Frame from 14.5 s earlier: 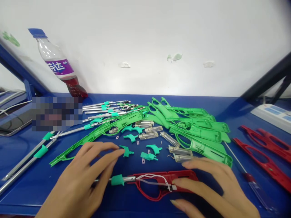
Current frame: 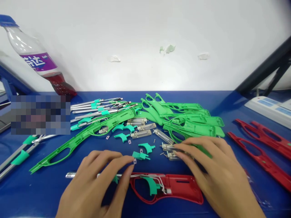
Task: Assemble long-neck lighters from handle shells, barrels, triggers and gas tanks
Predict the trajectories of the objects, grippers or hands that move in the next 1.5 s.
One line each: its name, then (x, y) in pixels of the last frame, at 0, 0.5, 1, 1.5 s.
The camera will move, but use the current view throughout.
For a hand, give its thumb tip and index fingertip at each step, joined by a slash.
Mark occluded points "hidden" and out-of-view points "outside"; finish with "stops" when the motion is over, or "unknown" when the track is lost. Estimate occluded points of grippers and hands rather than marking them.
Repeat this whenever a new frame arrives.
small metal valve lever: (135, 161) (133, 158) (132, 154) (131, 151)
left hand: (126, 166)/(134, 161) (134, 153)/(133, 158) (127, 151)/(128, 157) (129, 152)/(133, 146)

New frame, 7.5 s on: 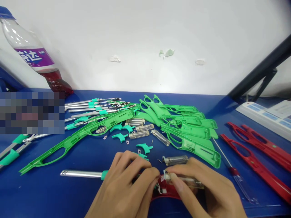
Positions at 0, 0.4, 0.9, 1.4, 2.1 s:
left hand: (152, 175)/(160, 175) (151, 175)/(160, 175) (148, 180)/(159, 175) (146, 177)/(158, 174) (150, 176)/(159, 177)
right hand: (173, 178)/(171, 173) (174, 182)/(172, 174) (168, 181)/(166, 175) (166, 184)/(164, 164) (173, 176)/(168, 173)

